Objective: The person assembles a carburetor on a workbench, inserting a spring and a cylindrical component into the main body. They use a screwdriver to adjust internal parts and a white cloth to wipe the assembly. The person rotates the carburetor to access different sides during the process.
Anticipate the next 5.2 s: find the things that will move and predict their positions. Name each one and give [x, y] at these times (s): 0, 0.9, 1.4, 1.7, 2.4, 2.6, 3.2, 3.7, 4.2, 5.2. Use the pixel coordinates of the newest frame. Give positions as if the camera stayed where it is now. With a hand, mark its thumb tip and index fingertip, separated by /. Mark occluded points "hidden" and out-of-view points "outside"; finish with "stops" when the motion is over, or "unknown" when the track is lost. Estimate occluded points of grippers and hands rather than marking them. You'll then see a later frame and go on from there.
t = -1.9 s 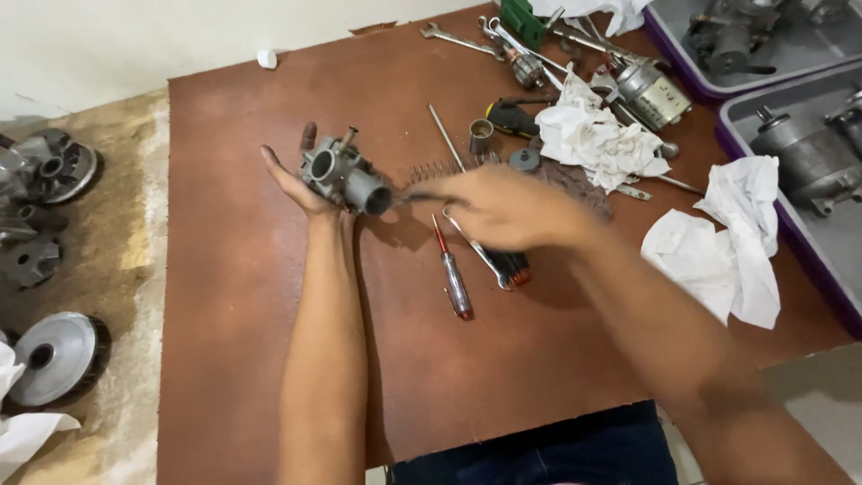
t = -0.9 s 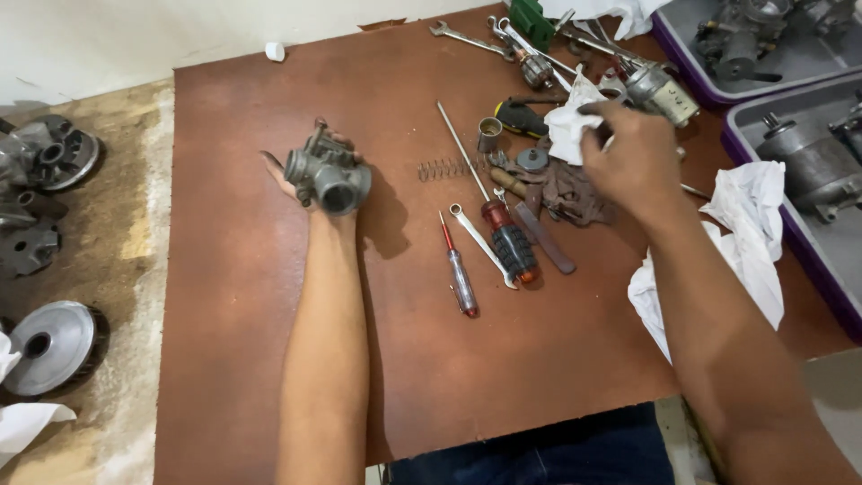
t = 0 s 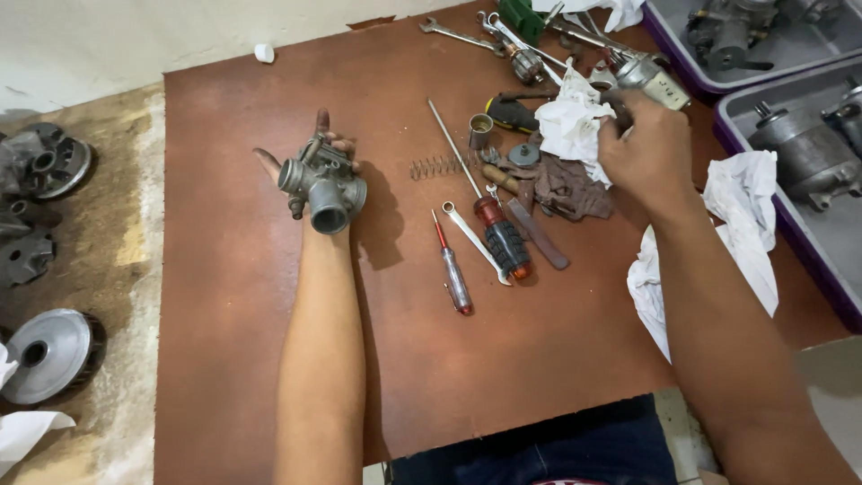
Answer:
gray metal carburetor body: [322, 185] [332, 182] [322, 174] [316, 169] [326, 167] [326, 166] stops
metal coil spring: [439, 167] [439, 167] [439, 167] [439, 167] [439, 167] [439, 173] [388, 204] [376, 204] [363, 206] [341, 194]
right hand: [600, 125]/[604, 98] [585, 135]/[592, 110] [584, 134]/[591, 110] [570, 132]/[574, 104] [496, 171]/[499, 147] [496, 174]/[499, 149] [435, 229]/[452, 202] [406, 235]/[421, 190] [386, 245]/[399, 219] [338, 229]/[347, 201]

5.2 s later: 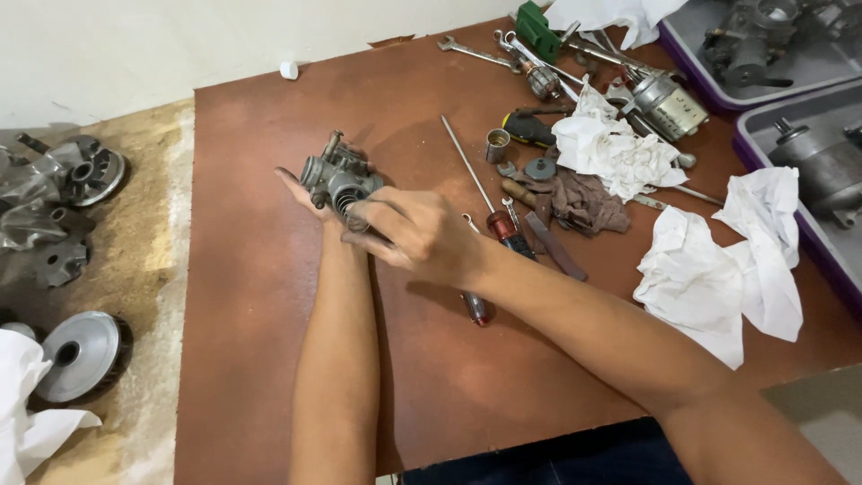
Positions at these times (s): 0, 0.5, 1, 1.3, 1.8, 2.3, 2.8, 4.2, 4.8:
metal coil spring: [353, 207] [364, 210] [367, 212] [371, 212] [373, 212] [379, 210] [379, 210] [374, 209] [374, 200]
cylindrical metal throttle slide: [497, 144] [497, 144] [489, 152] [484, 157] [478, 163] [433, 218] [440, 210] [390, 237] [378, 215]
right hand: [348, 242]/[357, 215] [367, 250]/[372, 206] [487, 154]/[469, 124] [490, 161]/[467, 127] [490, 175]/[480, 146] [446, 244]/[451, 202] [446, 222]/[438, 192] [423, 262]/[405, 233] [414, 239]/[381, 214]

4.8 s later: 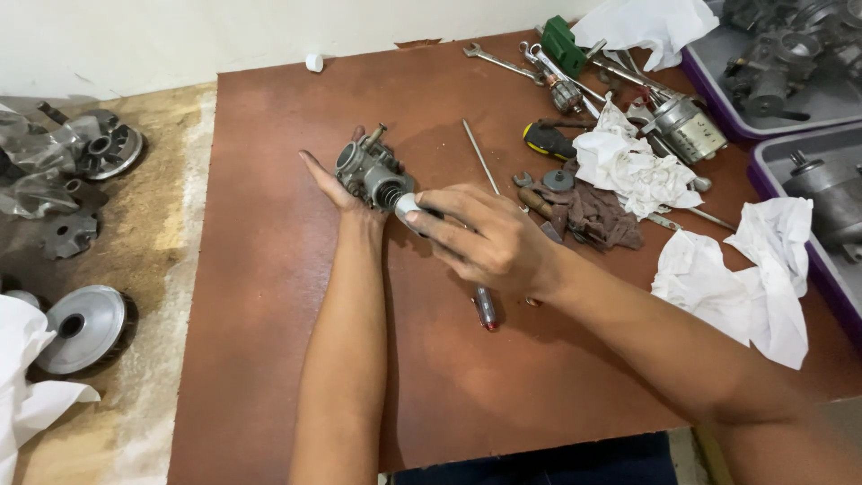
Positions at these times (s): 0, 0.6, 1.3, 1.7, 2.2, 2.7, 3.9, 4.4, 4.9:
gray metal carburetor body: [372, 170] [374, 170] [378, 170] [375, 169] [383, 173] [386, 176] [396, 180] stops
cylindrical metal throttle slide: [411, 212] [411, 194] [415, 194] [411, 193] [421, 196] hidden hidden hidden hidden
left hand: [296, 156]/[363, 127] [298, 149]/[357, 125] [301, 145]/[355, 129] [297, 148]/[355, 130] [306, 140]/[362, 127] [310, 136]/[364, 131] [325, 129]/[367, 135] [338, 130]/[372, 129] [326, 137]/[361, 137]
right hand: [437, 238]/[409, 210] [435, 219]/[417, 193] [435, 215]/[419, 195] [434, 216]/[419, 192] [440, 209]/[423, 191] [436, 224]/[421, 198] [448, 199]/[440, 191] [449, 197]/[459, 191] [461, 182]/[476, 184]

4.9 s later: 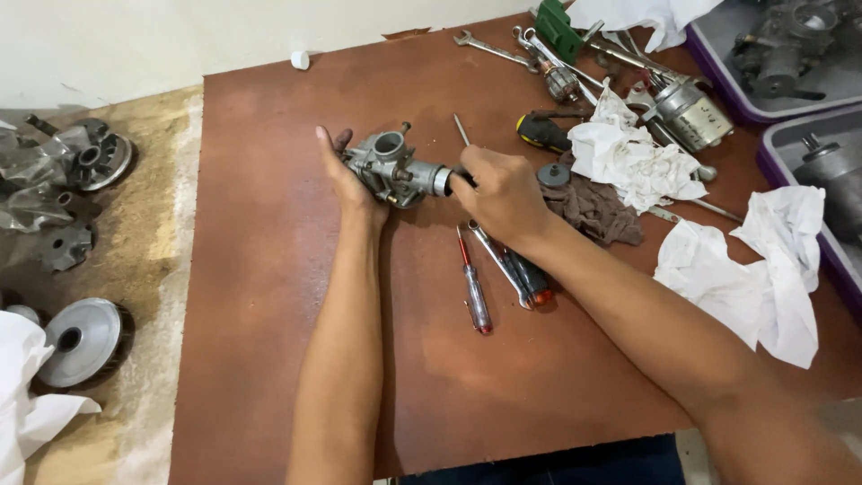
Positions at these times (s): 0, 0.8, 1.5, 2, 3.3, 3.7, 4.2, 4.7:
left hand: [316, 133]/[353, 131] [337, 131]/[356, 129] [337, 128]/[349, 132] [335, 129]/[349, 137] [346, 134]/[355, 134] [337, 140]/[345, 135] [336, 135]/[350, 137] [338, 133]/[344, 138]

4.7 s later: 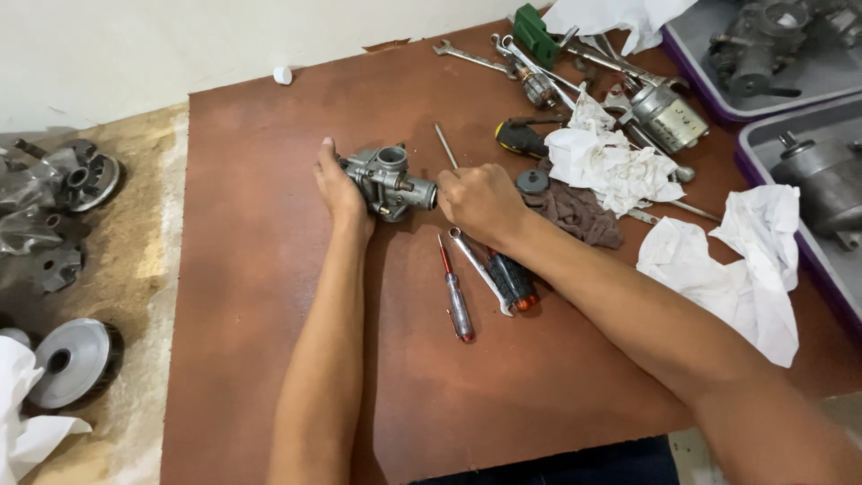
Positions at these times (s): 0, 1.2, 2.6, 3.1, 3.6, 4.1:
left hand: [323, 142]/[331, 147] [331, 140]/[340, 149] [337, 149]/[353, 156] [317, 157]/[365, 156] [330, 163]/[370, 156] [308, 151]/[360, 146]
right hand: [443, 187]/[453, 193] [444, 196]/[451, 197] [428, 191]/[434, 186] [433, 195]/[446, 198] [430, 212]/[453, 213] [433, 163]/[425, 159]

